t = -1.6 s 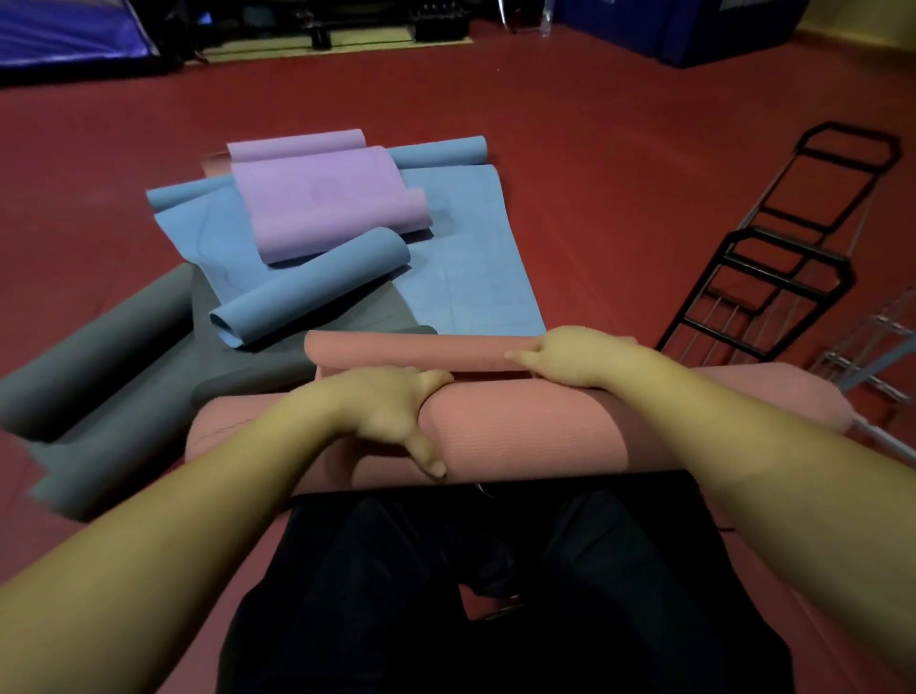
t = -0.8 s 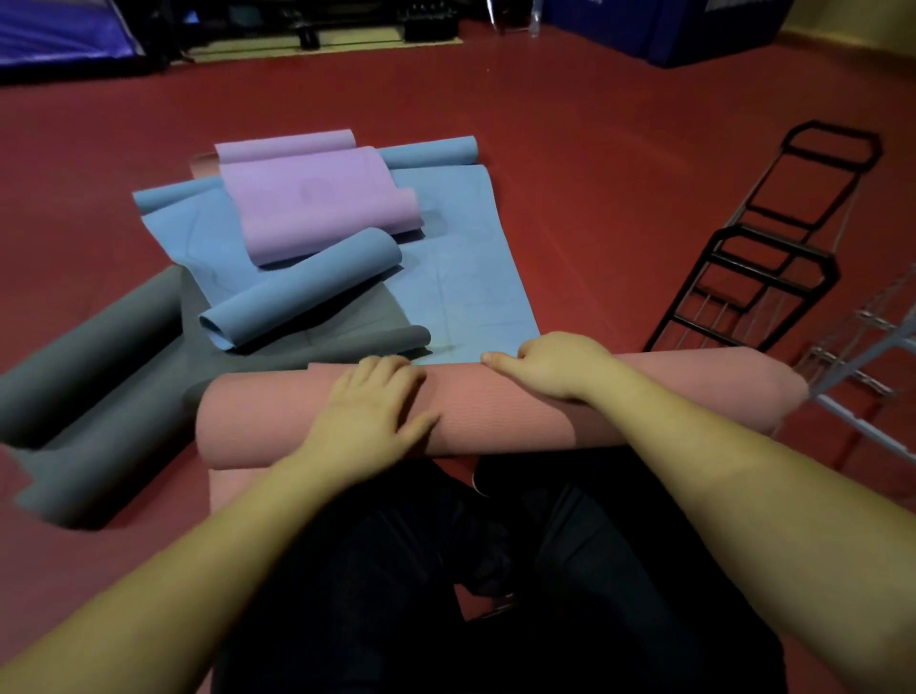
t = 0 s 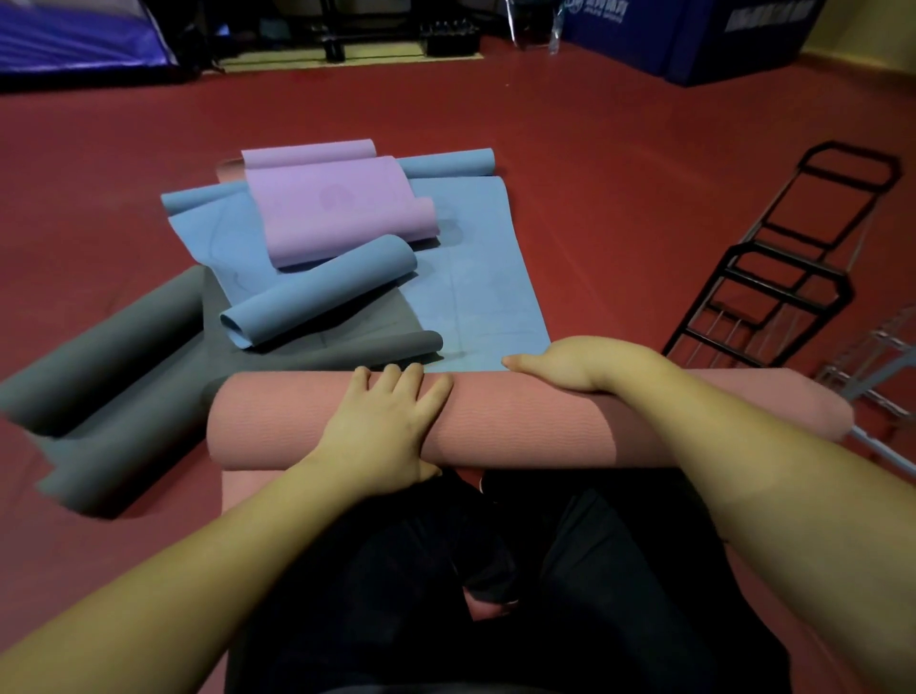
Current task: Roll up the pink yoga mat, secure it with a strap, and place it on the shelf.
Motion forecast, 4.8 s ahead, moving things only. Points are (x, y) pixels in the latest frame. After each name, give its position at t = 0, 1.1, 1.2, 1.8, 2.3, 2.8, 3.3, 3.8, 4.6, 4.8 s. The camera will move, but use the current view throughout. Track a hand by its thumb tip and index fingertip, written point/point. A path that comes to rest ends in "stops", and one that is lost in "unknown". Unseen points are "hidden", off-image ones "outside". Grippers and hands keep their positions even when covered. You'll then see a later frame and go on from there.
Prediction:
pink yoga mat: (518, 419) (518, 422) (520, 418) (517, 406) (519, 447) (512, 430) (511, 407) (510, 390) (494, 388) (489, 385)
left hand: (432, 479)/(433, 381) (448, 438)/(453, 374) (453, 420)/(445, 367) (434, 483)/(449, 379) (434, 531)/(447, 413) (449, 500)/(462, 384) (473, 418)/(453, 380) (468, 378)/(443, 367) (459, 422)/(429, 394) (433, 416)/(434, 414)
right hand: (506, 355)/(536, 364) (495, 369)/(531, 386) (496, 360)/(533, 380) (491, 349)/(516, 353) (487, 391)/(493, 399) (515, 337)/(517, 288) (514, 253)/(521, 249) (515, 241)/(513, 226) (513, 372)/(508, 354) (499, 410)/(489, 346)

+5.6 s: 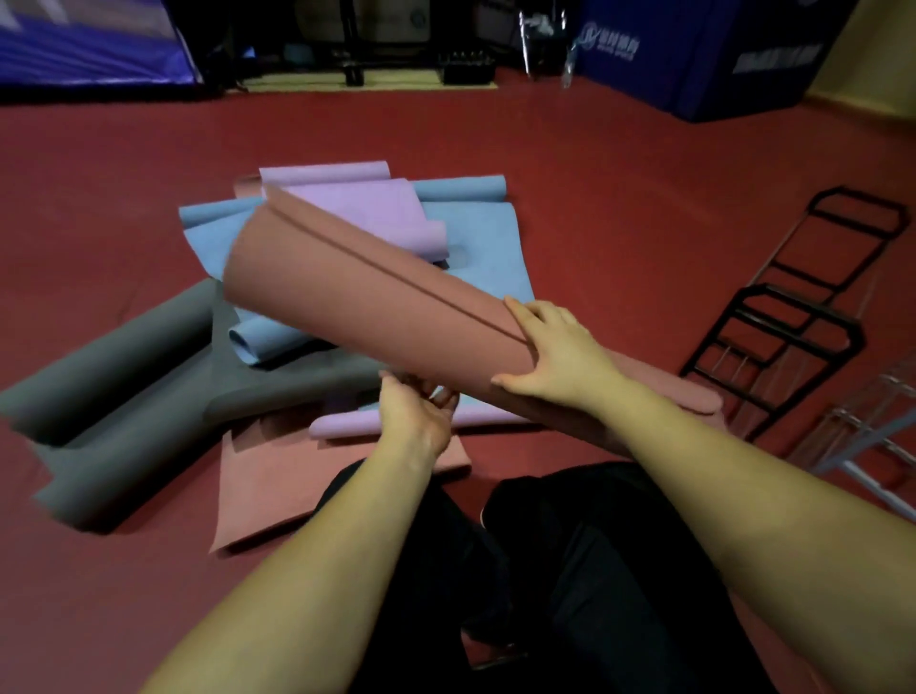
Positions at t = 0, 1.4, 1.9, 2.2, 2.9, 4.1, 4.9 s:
pink yoga mat: (458, 336) (499, 388) (512, 404) (515, 392) (514, 404) (526, 400) (515, 415)
left hand: (392, 361)/(420, 355) (447, 318)/(489, 322) (476, 322)/(492, 314) (499, 304)/(500, 288) (507, 316)/(511, 315) (532, 299)/(509, 298) (503, 321)/(508, 321)
right hand: (495, 376)/(508, 289) (553, 304)/(517, 316) (559, 324)/(534, 330) (552, 306)/(545, 290) (538, 332)/(532, 325) (557, 299)/(556, 309) (532, 333)/(528, 334)

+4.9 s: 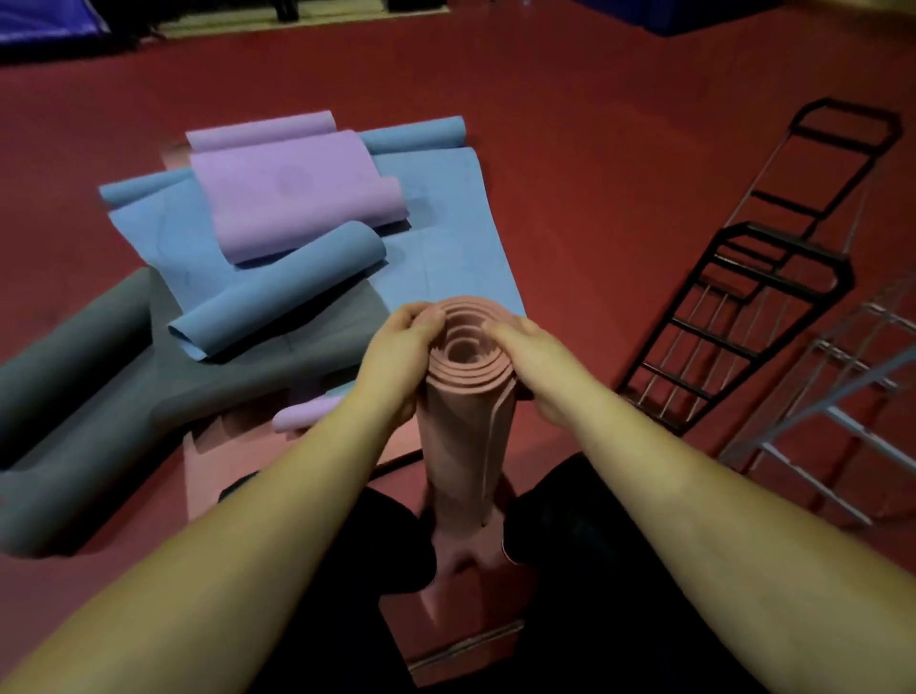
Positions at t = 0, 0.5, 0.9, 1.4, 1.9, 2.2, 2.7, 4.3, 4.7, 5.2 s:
pink yoga mat: (467, 415) (508, 387) (606, 336) (651, 380) (654, 405) (652, 390) (591, 359) (459, 442) (490, 421) (475, 403)
black elastic strap: hidden hidden (709, 474) (709, 474) (705, 488) (706, 489) (734, 325) (461, 367) (499, 404) (477, 392)
left hand: (443, 306)/(449, 306) (498, 266)/(498, 270) (628, 381)/(577, 287) (673, 410)/(641, 345) (665, 436)/(649, 370) (664, 425)/(649, 356) (605, 380)/(557, 297) (433, 298)/(428, 312) (445, 352)/(460, 346) (420, 356)/(428, 359)
right hand: (479, 318)/(476, 317) (537, 309)/(538, 322) (665, 297)/(646, 302) (686, 455)/(671, 463) (664, 498)/(676, 505) (671, 491)/(679, 504) (748, 328)/(751, 329) (470, 417)/(459, 366) (551, 343)/(563, 324) (543, 350)/(529, 354)

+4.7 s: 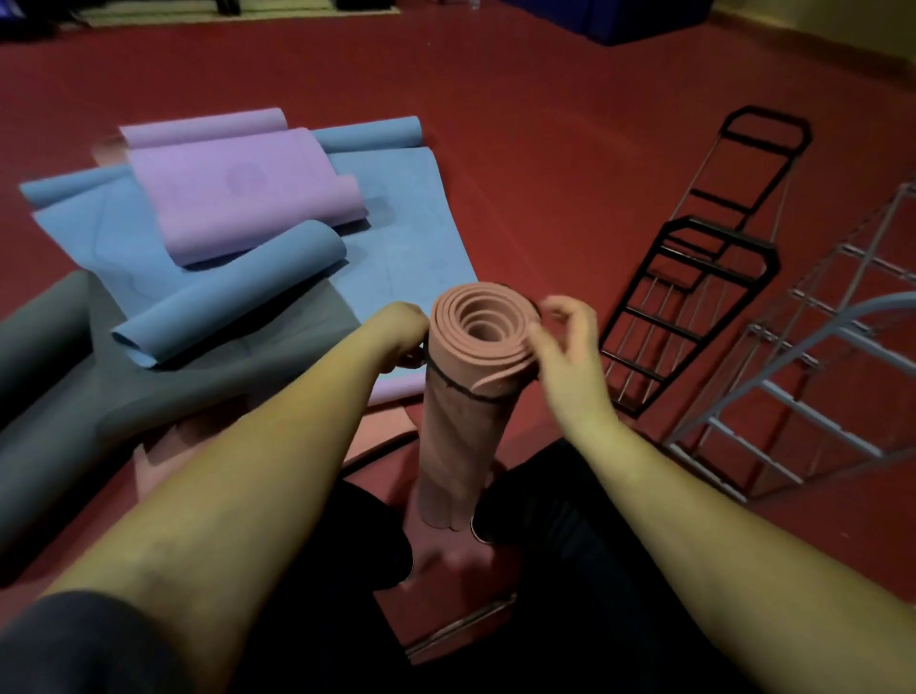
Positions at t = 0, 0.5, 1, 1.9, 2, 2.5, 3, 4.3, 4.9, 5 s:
pink yoga mat: (467, 408) (449, 392) (444, 372) (446, 358) (437, 350) (475, 305) (551, 291) (641, 451) (606, 419) (609, 422)
black elastic strap: (475, 389) (450, 382) (444, 424) (445, 442) (439, 434) (785, 367) stops
left hand: (419, 344)/(433, 337) (393, 350)/(401, 352) (397, 396)/(397, 399) (408, 381)/(423, 403) (400, 370)/(420, 391) (460, 323)/(436, 327) (539, 323)/(518, 266) (641, 454)/(614, 444) (601, 426)/(567, 407) (606, 428)/(570, 412)
right hand: (523, 328)/(532, 310) (512, 338)/(500, 343) (488, 406)/(488, 413) (481, 430)/(476, 420) (468, 429)/(467, 409) (471, 350)/(472, 345) (527, 341)/(512, 346) (612, 472)/(596, 489) (581, 441)/(571, 445) (584, 447)/(577, 449)

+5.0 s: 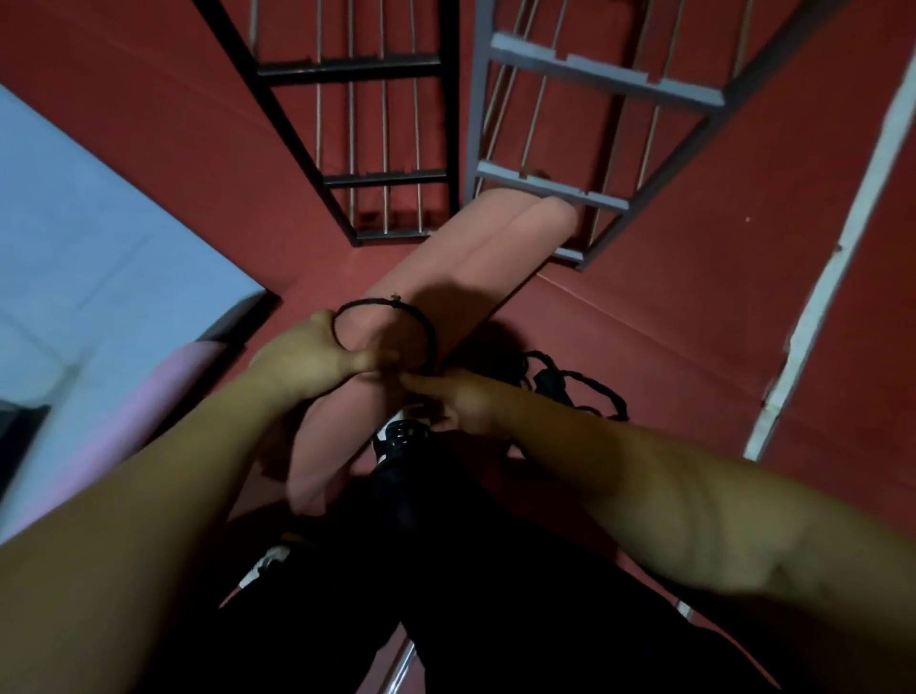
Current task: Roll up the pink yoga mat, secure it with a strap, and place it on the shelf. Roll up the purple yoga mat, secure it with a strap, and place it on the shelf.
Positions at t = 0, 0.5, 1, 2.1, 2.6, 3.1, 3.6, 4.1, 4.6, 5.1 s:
pink yoga mat: (415, 318) (504, 278) (538, 257) (585, 162) (596, 134) (603, 107) (595, 70) (584, 75) (566, 70) (566, 70)
left hand: (405, 354)/(351, 340) (483, 302)/(442, 279) (508, 360)/(443, 323) (531, 261)/(521, 254) (526, 285)/(510, 214) (520, 219)/(534, 175) (515, 225)/(529, 180) (516, 235)/(530, 182) (489, 252)/(496, 211) (153, 439)/(165, 428)
right hand: (404, 381)/(399, 386) (537, 281)/(523, 292) (499, 363)/(499, 362) (562, 303)/(537, 301) (572, 301)/(556, 298) (576, 292)/(562, 296) (596, 239)/(558, 229) (581, 237)/(543, 242) (560, 271)/(548, 283) (250, 388)/(284, 402)

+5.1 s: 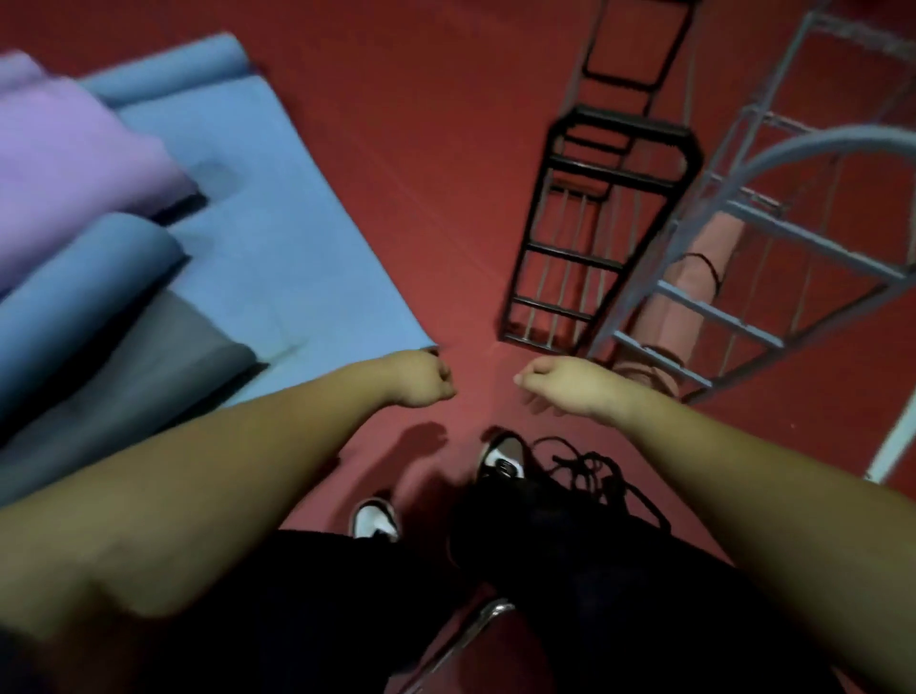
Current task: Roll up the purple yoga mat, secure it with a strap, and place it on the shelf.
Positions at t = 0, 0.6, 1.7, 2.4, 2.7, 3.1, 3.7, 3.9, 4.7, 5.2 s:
purple yoga mat: (72, 172) (72, 172) outside outside outside outside outside outside (70, 325) outside
left hand: (451, 388)/(440, 389) (168, 376)/(169, 395) (7, 251)/(3, 258) (39, 239)/(27, 240) (54, 218)/(26, 215) (117, 272)/(86, 270) (52, 308)/(45, 302) (7, 346)/(18, 331) (148, 445)/(145, 429) (87, 581)/(75, 555)
right hand: (514, 380)/(518, 395) (257, 335)/(266, 339) (107, 171)/(103, 155) (115, 211)/(118, 190) (107, 205)/(136, 205) (175, 259)/(177, 247) (169, 254)/(159, 245) (170, 270)/(158, 259) (276, 354)/(264, 347) (259, 468)/(257, 413)

